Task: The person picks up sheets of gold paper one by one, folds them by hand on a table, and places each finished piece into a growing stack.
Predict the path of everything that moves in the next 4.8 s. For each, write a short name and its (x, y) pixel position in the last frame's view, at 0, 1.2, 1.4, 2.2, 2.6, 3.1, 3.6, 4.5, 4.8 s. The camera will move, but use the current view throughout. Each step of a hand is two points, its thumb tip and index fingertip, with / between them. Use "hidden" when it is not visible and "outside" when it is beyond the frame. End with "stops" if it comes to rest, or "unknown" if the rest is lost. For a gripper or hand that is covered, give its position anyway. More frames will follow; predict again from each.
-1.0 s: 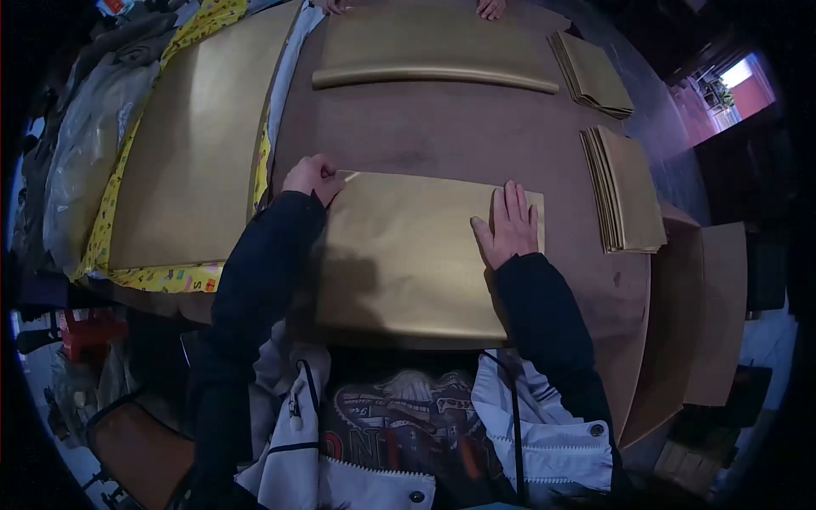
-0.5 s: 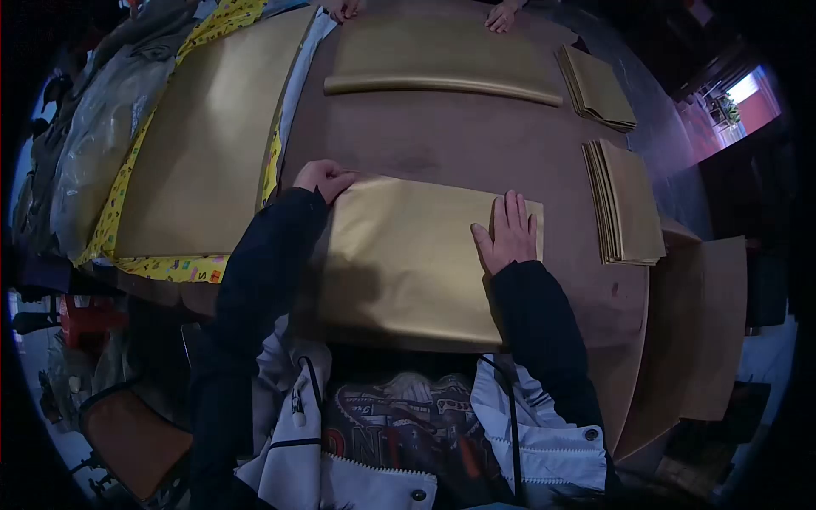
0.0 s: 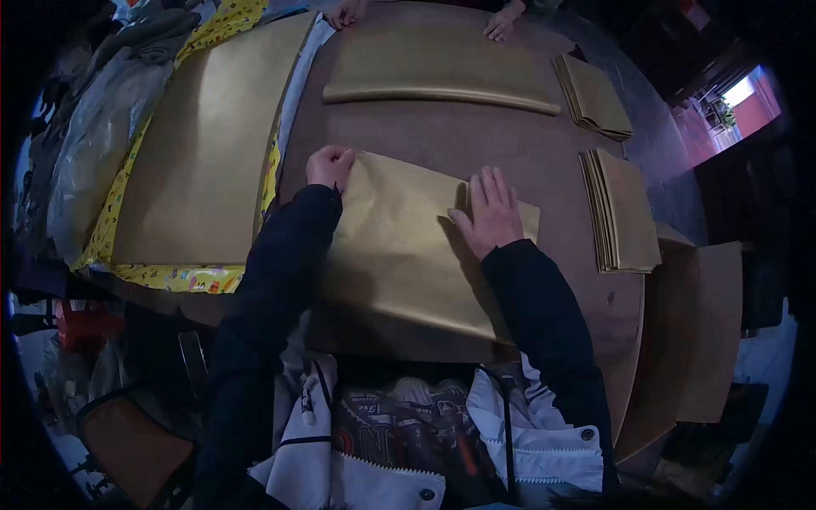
gold paper sheet: (421, 245) (411, 225) (412, 224) (419, 228) (406, 230) (406, 229) (401, 230) stops
left hand: (351, 152)/(345, 157) (364, 202)/(351, 161) (369, 211)/(358, 159) (370, 213)/(359, 165) (396, 266)/(385, 224) (327, 275)/(326, 242) (290, 274)/(291, 259) (304, 266)/(299, 256) (306, 260)/(293, 244)
right hand: (452, 215)/(475, 178) (408, 210)/(424, 174) (403, 207)/(419, 171) (450, 218)/(460, 183) stops

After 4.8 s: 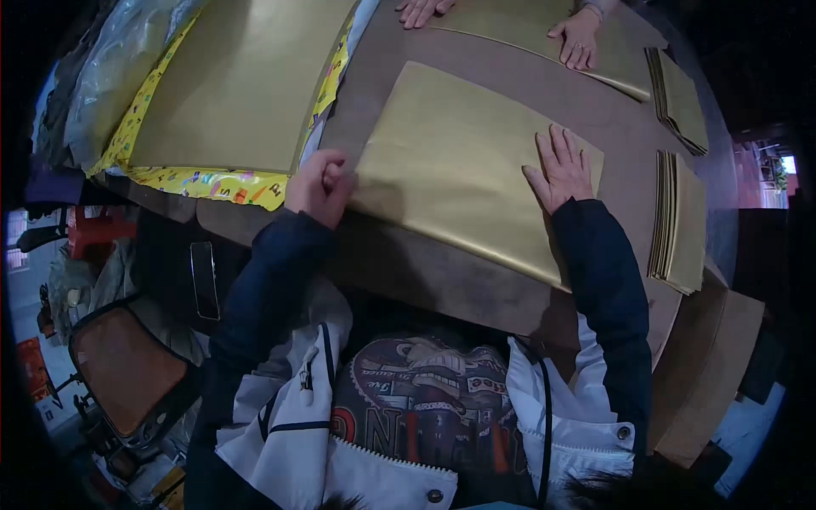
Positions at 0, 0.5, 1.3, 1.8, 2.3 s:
left hand: (357, 179)/(345, 159) (401, 203)/(400, 157) (542, 336)/(568, 286) (437, 281)/(424, 215) (386, 216)/(377, 174)

